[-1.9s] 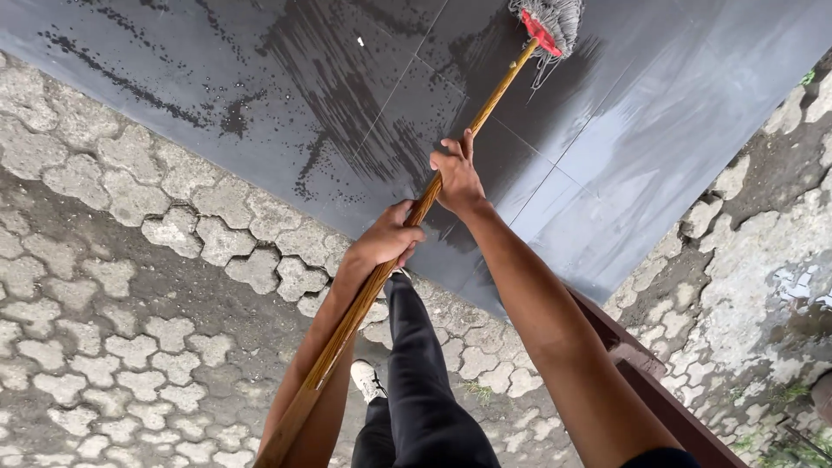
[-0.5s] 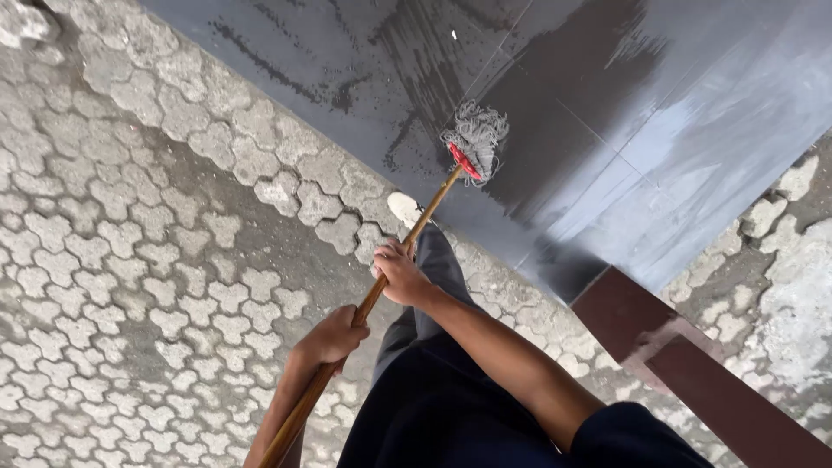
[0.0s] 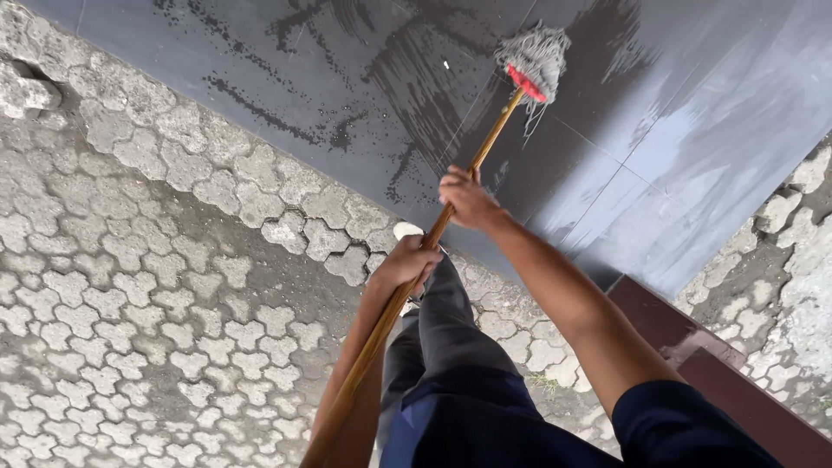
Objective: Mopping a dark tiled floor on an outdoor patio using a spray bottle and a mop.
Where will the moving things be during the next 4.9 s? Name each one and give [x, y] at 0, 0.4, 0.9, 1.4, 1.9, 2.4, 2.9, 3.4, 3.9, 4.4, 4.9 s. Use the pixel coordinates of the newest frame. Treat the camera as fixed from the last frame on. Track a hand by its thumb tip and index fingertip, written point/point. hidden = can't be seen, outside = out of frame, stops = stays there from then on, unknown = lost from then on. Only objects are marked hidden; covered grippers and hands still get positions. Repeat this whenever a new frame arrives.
string mop with wooden handle and red head: [478, 159] [411, 211] [328, 293] [408, 103] [297, 204] [240, 275] [314, 68] [244, 100] [137, 251] [205, 41] [132, 80]
left hand: [436, 261]/[429, 265] [365, 319]/[364, 323] [288, 408]/[267, 441] [379, 175]/[368, 196] [259, 284]/[240, 303] [215, 363]/[217, 365] [295, 148]/[297, 154] [195, 183]/[205, 189] [64, 366]/[84, 355] [153, 138]/[170, 135] [50, 177]/[72, 174]
right hand: [440, 202]/[443, 203] [387, 248]/[389, 244] [309, 329]/[314, 323] [404, 154]/[405, 117] [305, 245]/[302, 212] [246, 311]/[241, 283] [311, 113]/[319, 84] [264, 148]/[255, 115] [151, 292]/[147, 272] [223, 98]/[225, 75] [143, 136]/[154, 127]

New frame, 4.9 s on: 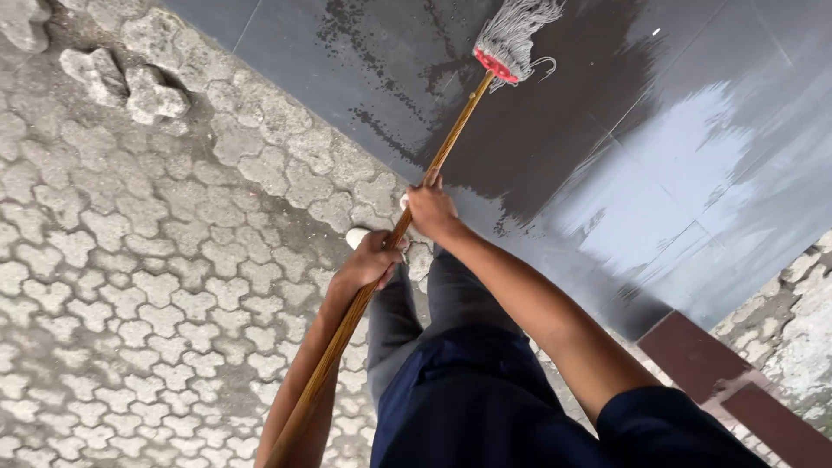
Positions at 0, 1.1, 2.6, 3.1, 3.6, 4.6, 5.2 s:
string mop with wooden handle and red head: [437, 165] [409, 31] outside [210, 17] [96, 109] outside outside
left hand: [398, 258]/[401, 252] [364, 125]/[366, 121] [241, 38]/[255, 31] [117, 100]/[145, 89] outside/[22, 196] outside/[1, 39] outside
right hand: [405, 201]/[412, 192] [382, 76]/[385, 78] [289, 25]/[288, 4] [217, 87]/[208, 64] [103, 170]/[99, 156] [105, 13]/outside [19, 79]/[11, 63]

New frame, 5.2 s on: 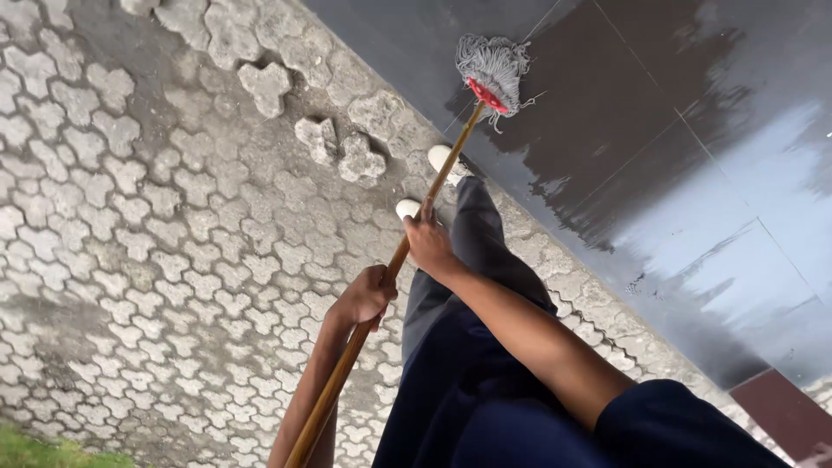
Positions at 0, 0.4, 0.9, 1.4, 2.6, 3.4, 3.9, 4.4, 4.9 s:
string mop with wooden handle and red head: [433, 194] [528, 23] [448, 57] [349, 158] outside [302, 21] outside outside [230, 23]
left hand: [394, 293]/[392, 291] [479, 116]/[474, 117] [398, 145]/[395, 146] [297, 262]/[300, 259] [303, 83]/[315, 89] [215, 104]/[231, 106] outside [181, 71]/[201, 75] [141, 118]/[160, 118]
right hand: [414, 234]/[411, 223] [500, 94]/[494, 69] [432, 104]/[427, 90] [338, 208]/[336, 202] [354, 54]/[350, 40] [288, 82]/[291, 75] outside [265, 57]/[261, 40] [231, 96]/[227, 83]

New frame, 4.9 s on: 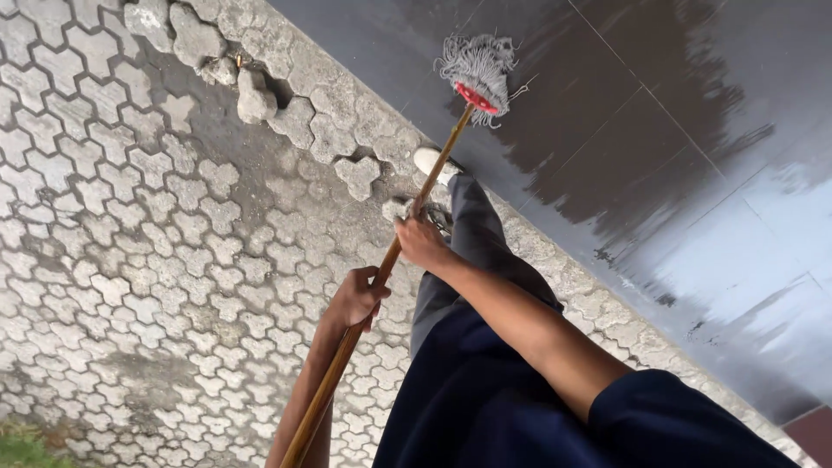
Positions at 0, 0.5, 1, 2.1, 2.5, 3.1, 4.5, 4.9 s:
string mop with wooden handle and red head: [422, 196] outside outside [465, 195] [471, 186] [561, 5] [591, 14] [524, 105]
left hand: [385, 293]/[388, 285] [468, 58]/[471, 61] [443, 95]/[449, 93] [390, 312]/[404, 283] [407, 303]/[414, 276] [496, 106]/[498, 100] [519, 107]/[527, 98] [458, 201]/[464, 193]
right hand: [404, 238]/[398, 225] [491, 53]/[488, 18] [463, 64]/[461, 49] [442, 228]/[437, 223] [430, 223]/[441, 206] [511, 45]/[513, 47] [541, 61]/[549, 60] [485, 154]/[484, 142]

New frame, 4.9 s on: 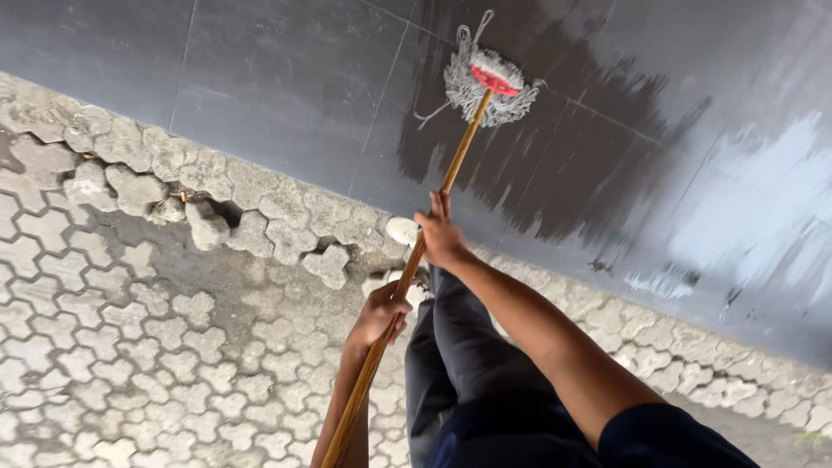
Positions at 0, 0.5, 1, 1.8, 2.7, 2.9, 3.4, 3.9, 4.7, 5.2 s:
string mop with wooden handle and red head: [449, 182] [451, 250] [537, 281] [585, 320] [579, 245] [622, 209] [772, 102] outside outside outside
left hand: [409, 307]/[415, 293] [411, 377]/[419, 355] [523, 320]/[520, 284] [570, 430]/[582, 401] [568, 320]/[564, 274] [612, 283]/[601, 243] [763, 179]/[742, 140] outside outside outside
right hand: [429, 238]/[423, 227] [435, 295]/[422, 291] [542, 314]/[539, 268] [525, 318]/[520, 308] [553, 288]/[546, 259] [591, 258]/[587, 225] [731, 167]/[725, 131] outside outside outside

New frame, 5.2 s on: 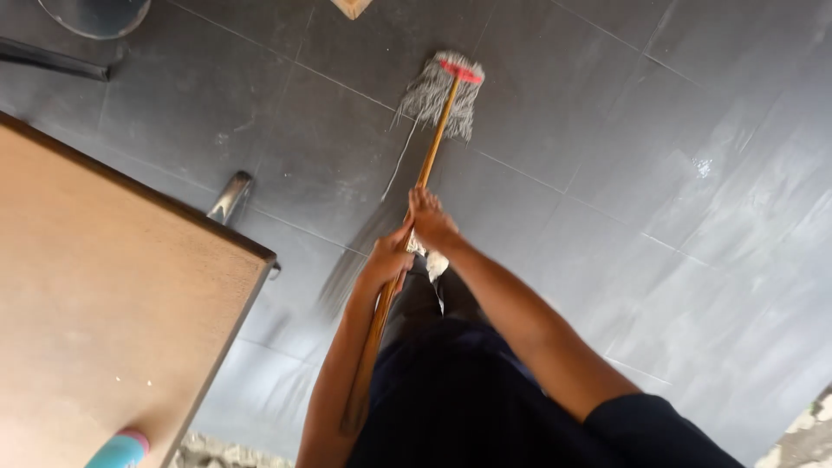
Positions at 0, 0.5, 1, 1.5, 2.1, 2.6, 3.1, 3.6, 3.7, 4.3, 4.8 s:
string mop with wooden handle and red head: [422, 182] [484, 49] [428, 135] [370, 235] [437, 29] [429, 45] [351, 307] [393, 248] [408, 222] [412, 216] [305, 360]
left hand: [412, 266]/[418, 225] [468, 112]/[474, 97] [414, 216]/[418, 196] [358, 334]/[364, 306] [422, 117]/[431, 92] [404, 129]/[414, 110] [316, 412]/[329, 387] [360, 351]/[376, 326] [373, 323]/[390, 302] [382, 293]/[379, 264] [274, 456]/[269, 415]
right hand: [425, 220]/[414, 191] [447, 103]/[465, 79] [412, 183]/[416, 157] [352, 271]/[362, 247] [414, 75]/[422, 58] [410, 93]/[414, 65] [328, 337]/[337, 312] [388, 279]/[383, 258] [402, 255]/[398, 229] [388, 245]/[403, 224] [302, 387]/[304, 359]

